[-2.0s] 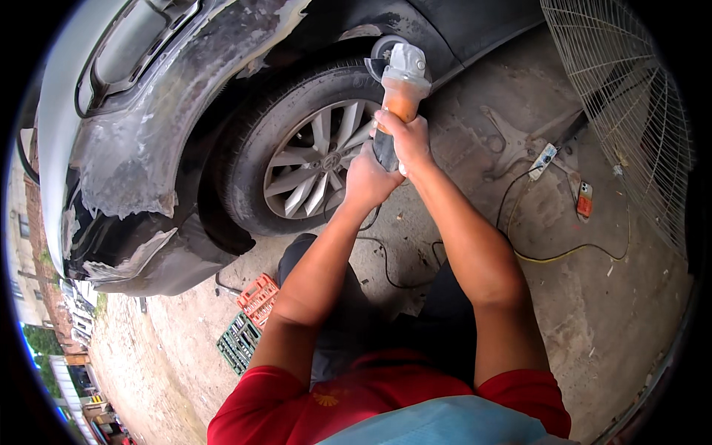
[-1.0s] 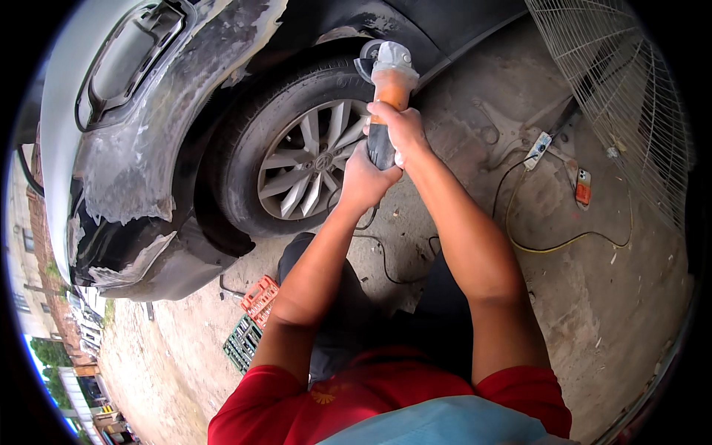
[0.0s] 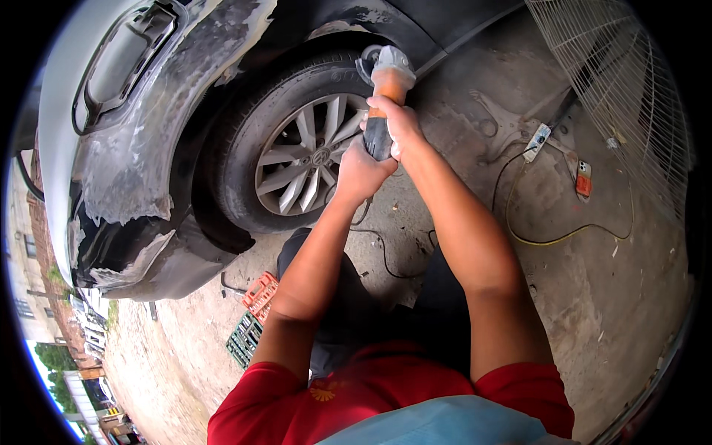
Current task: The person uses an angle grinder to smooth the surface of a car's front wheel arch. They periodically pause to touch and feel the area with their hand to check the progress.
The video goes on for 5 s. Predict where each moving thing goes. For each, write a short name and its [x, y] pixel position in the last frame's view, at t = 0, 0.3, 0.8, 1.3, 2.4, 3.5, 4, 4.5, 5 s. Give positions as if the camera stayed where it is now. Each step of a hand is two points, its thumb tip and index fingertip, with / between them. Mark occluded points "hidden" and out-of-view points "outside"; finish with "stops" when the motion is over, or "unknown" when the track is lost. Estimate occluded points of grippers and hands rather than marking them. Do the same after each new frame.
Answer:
orange and grey angle grinder: [386, 97] [391, 103] [377, 93] [384, 91] [394, 88] [395, 84] [395, 91] stops
left hand: [398, 158]/[377, 149] [396, 165]/[379, 155] [391, 154]/[368, 139] [394, 151]/[374, 138] [403, 149]/[388, 136] [409, 148]/[390, 136] [407, 150]/[385, 135] [399, 153]/[378, 138] [397, 154]/[379, 141]
right hand: [369, 99]/[371, 106] [374, 102]/[375, 110] [359, 97]/[361, 103] [368, 92]/[368, 99] [373, 91]/[377, 99] [376, 88]/[379, 96] [382, 83]/[378, 91] [371, 86]/[367, 96] [376, 88]/[373, 96]

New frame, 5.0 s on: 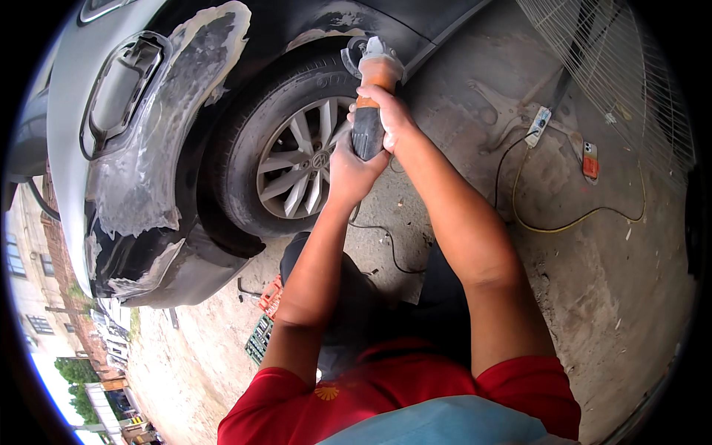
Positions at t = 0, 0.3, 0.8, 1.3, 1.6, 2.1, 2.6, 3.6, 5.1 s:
orange and grey angle grinder: [373, 91] [372, 88] [370, 93] [374, 88] [367, 90] [374, 90] [362, 101] [358, 92] [373, 90]
left hand: [385, 150]/[367, 139] [385, 146]/[368, 136] [387, 151]/[366, 138] [388, 146]/[371, 135] [387, 150]/[370, 136] [390, 152]/[373, 137] [374, 163]/[355, 146] [375, 154]/[358, 141] [385, 153]/[365, 132]
right hand: [358, 88]/[358, 96] [359, 84]/[358, 94] [354, 90]/[354, 100] [359, 83]/[359, 93] [352, 89]/[353, 98] [355, 91]/[358, 99] [343, 102]/[346, 108] [339, 95]/[342, 103] [357, 91]/[360, 99]

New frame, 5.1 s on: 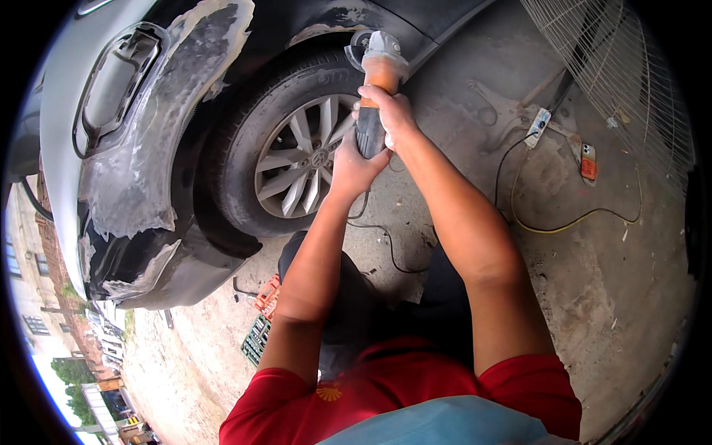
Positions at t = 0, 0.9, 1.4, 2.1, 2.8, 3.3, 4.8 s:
left hand: [388, 152]/[367, 130] [392, 150]/[370, 129] [406, 146]/[382, 131] [411, 147]/[386, 132] [409, 146]/[384, 130] [407, 149]/[388, 137] [410, 151]/[392, 137]
right hand: [361, 89]/[363, 96] [364, 84]/[365, 93] [376, 76]/[369, 88] [377, 78]/[369, 88] [369, 76]/[366, 88] [372, 79]/[370, 88] [368, 85]/[369, 95]

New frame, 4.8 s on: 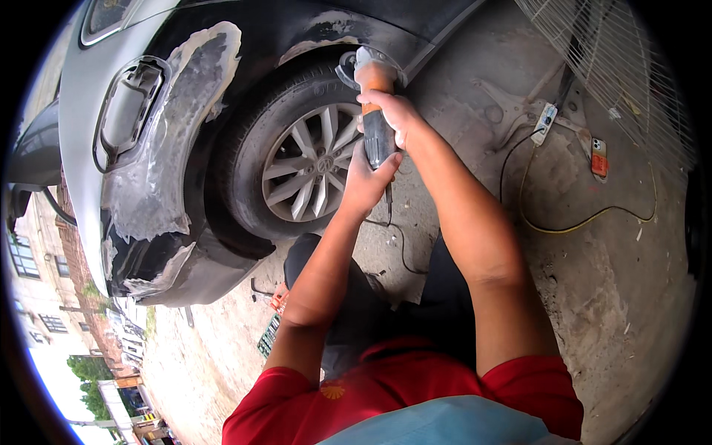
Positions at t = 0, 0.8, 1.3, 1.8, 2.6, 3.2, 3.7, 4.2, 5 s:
orange and grey angle grinder: [376, 99] [357, 104] [337, 107] [323, 122] [318, 127] [314, 128] [334, 111] [350, 101] [354, 98]
left hand: [400, 156]/[385, 142] [389, 167]/[370, 148] [368, 168]/[340, 154] [362, 177]/[332, 169] [343, 183]/[315, 176] [349, 179]/[321, 171] [377, 155]/[356, 141] [386, 148]/[365, 138] [386, 148]/[365, 134]
right hand: [359, 94]/[363, 102] [339, 111]/[347, 118] [320, 119]/[325, 123] [307, 140]/[312, 140] [305, 141]/[305, 142] [299, 145]/[303, 146] [318, 129]/[339, 119] [334, 114]/[349, 112] [336, 109]/[352, 113]

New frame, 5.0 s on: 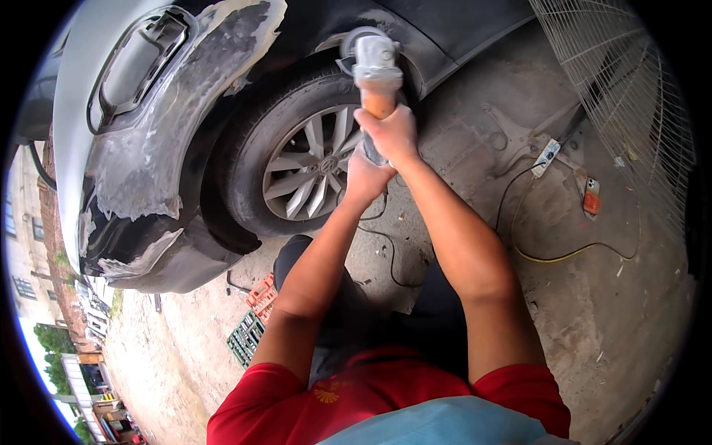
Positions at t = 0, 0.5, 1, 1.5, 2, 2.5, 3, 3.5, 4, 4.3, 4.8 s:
orange and grey angle grinder: [378, 102] [371, 99] [388, 98] [410, 101] [407, 94] [394, 93] [380, 93] [367, 113] [318, 153] [282, 193] [280, 205]
left hand: [403, 159]/[381, 141] [405, 157]/[384, 141] [406, 157]/[382, 143] [413, 159]/[388, 148] [408, 156]/[382, 144] [410, 154]/[380, 140] [400, 160]/[369, 149] [384, 181]/[352, 171] [345, 225]/[317, 206] [331, 241]/[309, 224] [337, 244]/[320, 224]
right hand: [359, 110]/[373, 117] [357, 110]/[374, 117] [370, 106]/[375, 112] [389, 102]/[391, 110] [390, 98]/[391, 104] [373, 102]/[377, 109] [359, 108]/[364, 109] [348, 120]/[352, 122] [294, 169]/[300, 164] [265, 230]/[268, 213] [265, 240]/[273, 219]

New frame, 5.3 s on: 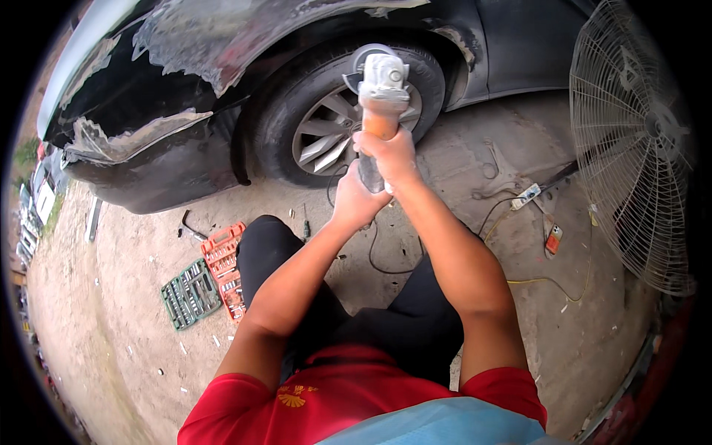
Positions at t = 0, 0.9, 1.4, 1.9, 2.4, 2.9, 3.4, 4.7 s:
orange and grey angle grinder: [379, 121] [387, 127] [386, 130] [386, 161] [375, 162] [377, 164] [383, 167] [385, 167]
left hand: [395, 186]/[371, 168] [401, 196]/[384, 174] [413, 200]/[390, 171] [239, 88]/[233, 64] [298, 38]/outside [357, 10]/outside [237, 92]/[238, 30] [473, 23]/[478, 12]
right hand: [357, 135]/[362, 135] [373, 141]/[374, 147] [380, 145]/[386, 151] [383, 173]/[385, 178] [376, 176]/[376, 181] [378, 165]/[375, 169] [380, 182]/[378, 187] [387, 181]/[386, 187]

